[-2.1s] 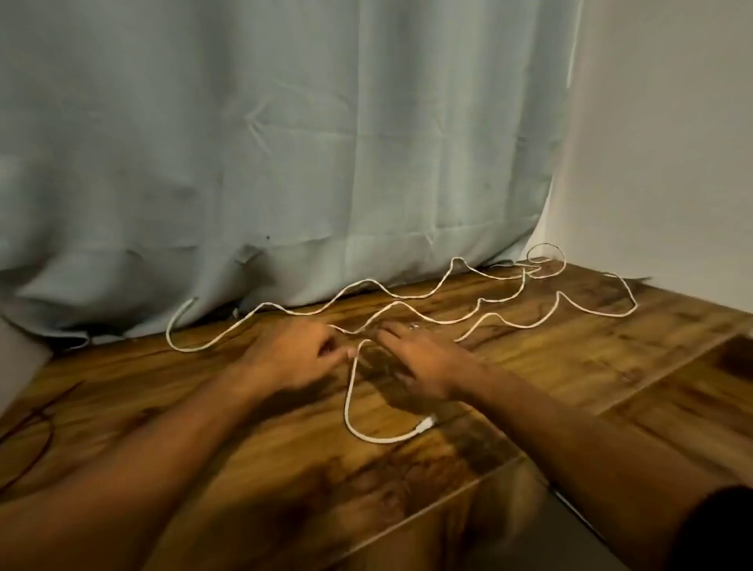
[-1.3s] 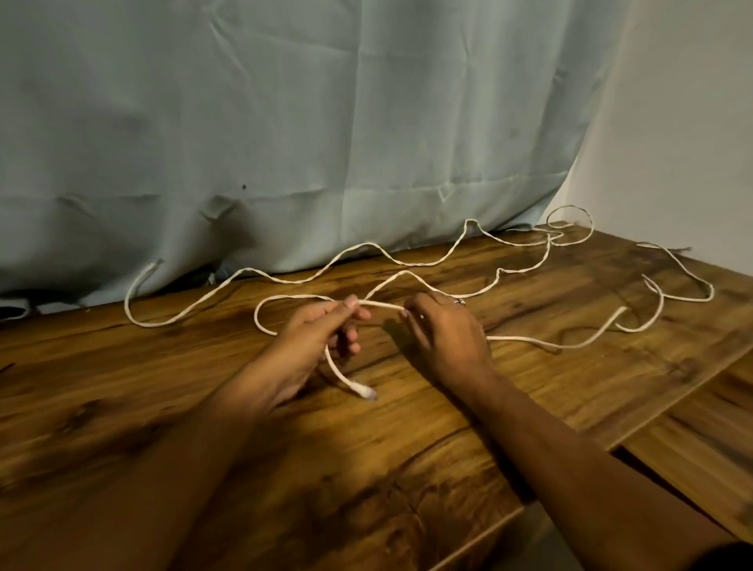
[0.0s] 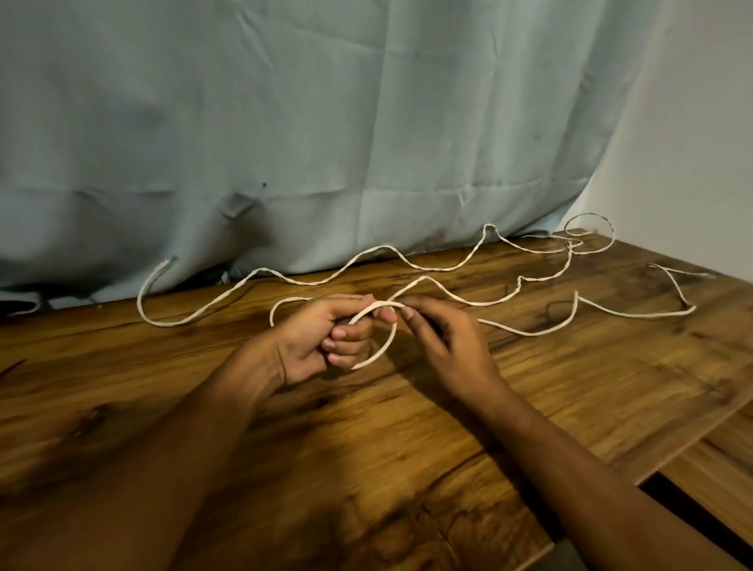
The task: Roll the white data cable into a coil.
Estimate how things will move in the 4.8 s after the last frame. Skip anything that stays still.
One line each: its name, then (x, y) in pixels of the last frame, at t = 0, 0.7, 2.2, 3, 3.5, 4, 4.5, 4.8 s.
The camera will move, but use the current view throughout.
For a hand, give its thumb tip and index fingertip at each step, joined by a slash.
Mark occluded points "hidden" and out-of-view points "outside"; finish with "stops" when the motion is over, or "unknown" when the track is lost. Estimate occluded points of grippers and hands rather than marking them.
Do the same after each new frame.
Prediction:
white data cable: (391, 308) (346, 303) (362, 336) (352, 302) (340, 303) (359, 318) (375, 323) (358, 311)
left hand: (375, 304)/(394, 324) (346, 261)/(348, 280) (375, 318)/(381, 343) (338, 261)/(335, 276) (338, 257)/(349, 268) (377, 300)/(377, 327) (380, 303)/(382, 323) (354, 281)/(346, 298)
right hand: (407, 309)/(395, 302) (377, 332)/(386, 326) (396, 327)/(387, 300) (364, 351)/(370, 340) (355, 378)/(352, 358) (383, 344)/(374, 321) (407, 314)/(391, 278) (380, 288)/(369, 261)

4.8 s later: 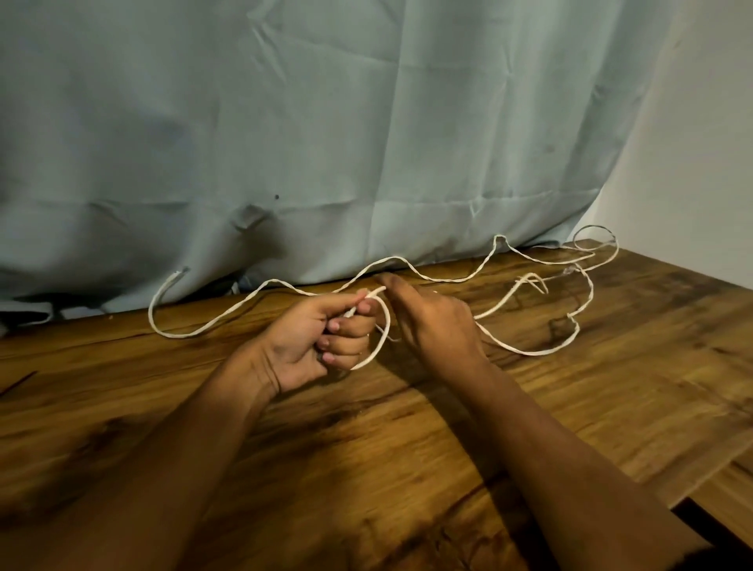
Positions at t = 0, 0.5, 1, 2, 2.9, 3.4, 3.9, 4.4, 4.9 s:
white data cable: (372, 324) (354, 326) (358, 337) (370, 345) (372, 343) (366, 335) (336, 292) (323, 321) (365, 324)
left hand: (370, 295)/(363, 312) (339, 300)/(326, 315) (357, 301)/(340, 332) (369, 308)/(367, 336) (372, 309)/(357, 340) (368, 295)/(365, 320) (318, 252)/(322, 269) (334, 280)/(344, 297) (368, 299)/(363, 325)
right hand: (395, 301)/(383, 273) (358, 317)/(357, 332) (370, 333)/(381, 339) (381, 332)/(390, 337) (385, 327)/(394, 334) (388, 316)/(386, 338) (389, 346)/(382, 326) (350, 367)/(356, 357) (408, 296)/(403, 276)

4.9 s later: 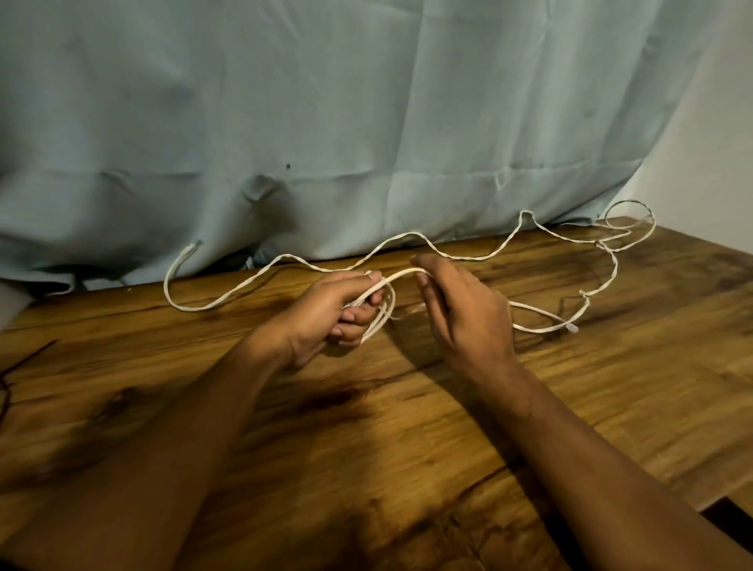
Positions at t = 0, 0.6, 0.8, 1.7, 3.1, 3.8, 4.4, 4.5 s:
white data cable: (376, 300) (351, 262) (329, 254) (342, 281) (376, 280) (365, 265) (329, 271) (334, 270)
left hand: (380, 275)/(374, 301) (324, 224)/(330, 239) (305, 217)/(311, 232) (365, 271)/(376, 289) (401, 264)/(394, 294) (344, 217)/(354, 242) (316, 219)/(333, 232) (328, 222)/(345, 233)
right hand: (423, 271)/(418, 250) (398, 295)/(403, 264) (423, 293)/(411, 254) (367, 334)/(371, 325) (423, 276)/(412, 242) (423, 314)/(414, 277) (372, 340)/(365, 313) (376, 339)/(366, 313)

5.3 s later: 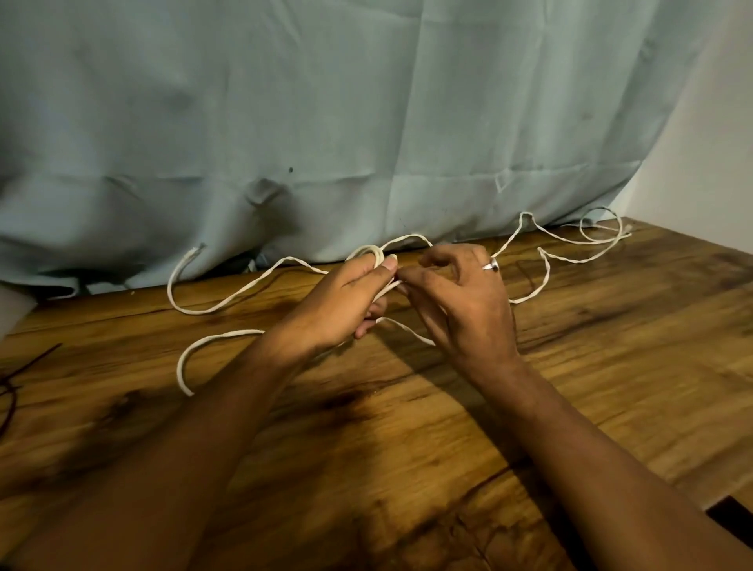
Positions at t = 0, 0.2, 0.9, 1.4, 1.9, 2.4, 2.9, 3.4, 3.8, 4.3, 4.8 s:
white data cable: (376, 277) (385, 278) (387, 334) (373, 340) (386, 301) (387, 305) (387, 326) (386, 315) (391, 312) (387, 323) (385, 326)
left hand: (394, 260)/(391, 290) (398, 253)/(397, 284) (413, 272)/(404, 314) (386, 285)/(384, 312) (382, 286)/(380, 280) (382, 290)/(377, 286) (380, 307)/(378, 318) (380, 293)/(393, 297) (381, 292)/(390, 277) (378, 308)/(370, 320) (376, 310)/(379, 325)
right hand: (410, 280)/(407, 265) (408, 285)/(411, 244) (407, 305)/(411, 301) (384, 316)/(394, 325) (396, 280)/(407, 286) (401, 290)/(412, 292) (400, 309)/(410, 311) (401, 296)/(399, 313) (406, 290)/(403, 311) (397, 303)/(409, 311) (399, 308)/(412, 313)

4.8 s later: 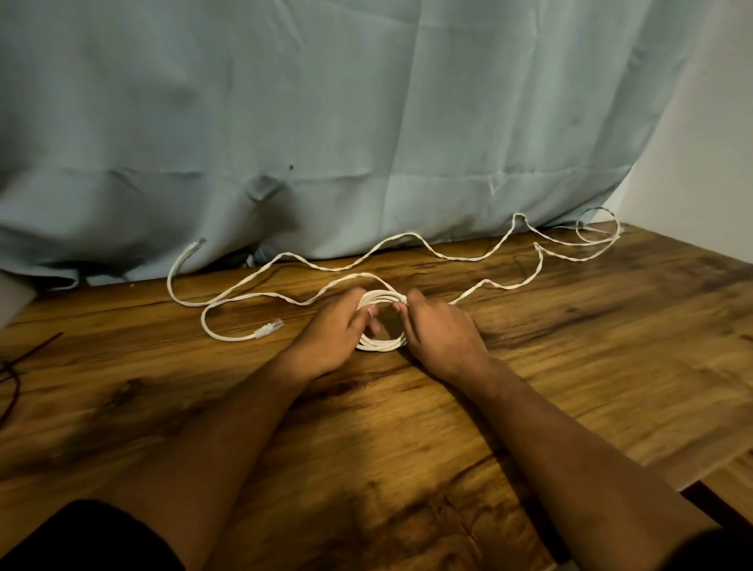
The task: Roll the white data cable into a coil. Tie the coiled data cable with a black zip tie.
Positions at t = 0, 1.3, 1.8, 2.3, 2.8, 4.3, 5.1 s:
white data cable: (381, 320) (61, 308) (20, 328) (28, 331) (64, 316) (360, 294) (351, 304)
black zip tie: (26, 354) hidden (16, 437) (169, 387) (253, 356) (377, 303) (385, 282)
left hand: (373, 305)/(375, 319) (34, 288)/(44, 302) outside/(1, 324) outside/(15, 326) (36, 297)/(49, 312) (341, 266)/(355, 277) (335, 272)/(336, 292)
right hand: (395, 303)/(408, 309) (123, 395)/(138, 382) (6, 430)/(8, 408) (118, 390)/(130, 390) (224, 355)/(207, 355) (374, 296)/(368, 296) (399, 290)/(382, 272)

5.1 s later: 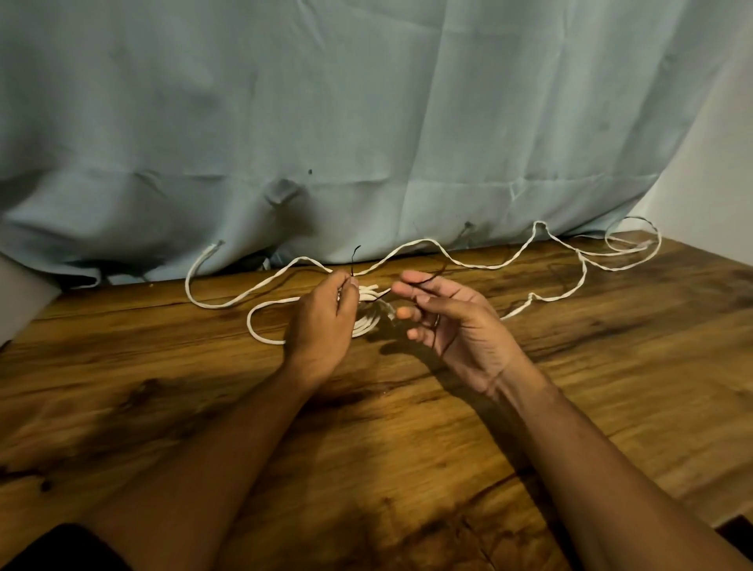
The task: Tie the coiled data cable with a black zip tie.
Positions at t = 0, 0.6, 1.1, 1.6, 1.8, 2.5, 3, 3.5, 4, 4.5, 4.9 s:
white data cable: (367, 311) (370, 312) (381, 316) (390, 318) (393, 320) (398, 322) (401, 326) (402, 328) (402, 329) (397, 337) (392, 335)
black zip tie: (402, 290) (417, 313) (412, 341) (416, 347) (417, 348) (413, 356) (415, 363) (414, 366) (418, 369) (402, 359) (412, 304)
left hand: (352, 278)/(352, 299) (357, 286)/(360, 291) (375, 296)/(375, 294) (385, 300)/(386, 297) (388, 301)/(389, 297) (395, 304)/(396, 298) (400, 313)/(405, 301) (400, 313)/(403, 306) (399, 314)/(404, 309) (401, 302)/(405, 299) (401, 301)/(402, 309)
right hand: (417, 299)/(400, 279) (468, 258)/(458, 252) (429, 283)/(423, 270) (424, 284)/(419, 269) (417, 284)/(414, 269) (416, 286)/(412, 270) (411, 294)/(407, 279) (415, 295)/(411, 284) (415, 309)/(409, 297) (413, 310)/(408, 307) (447, 273)/(445, 273)

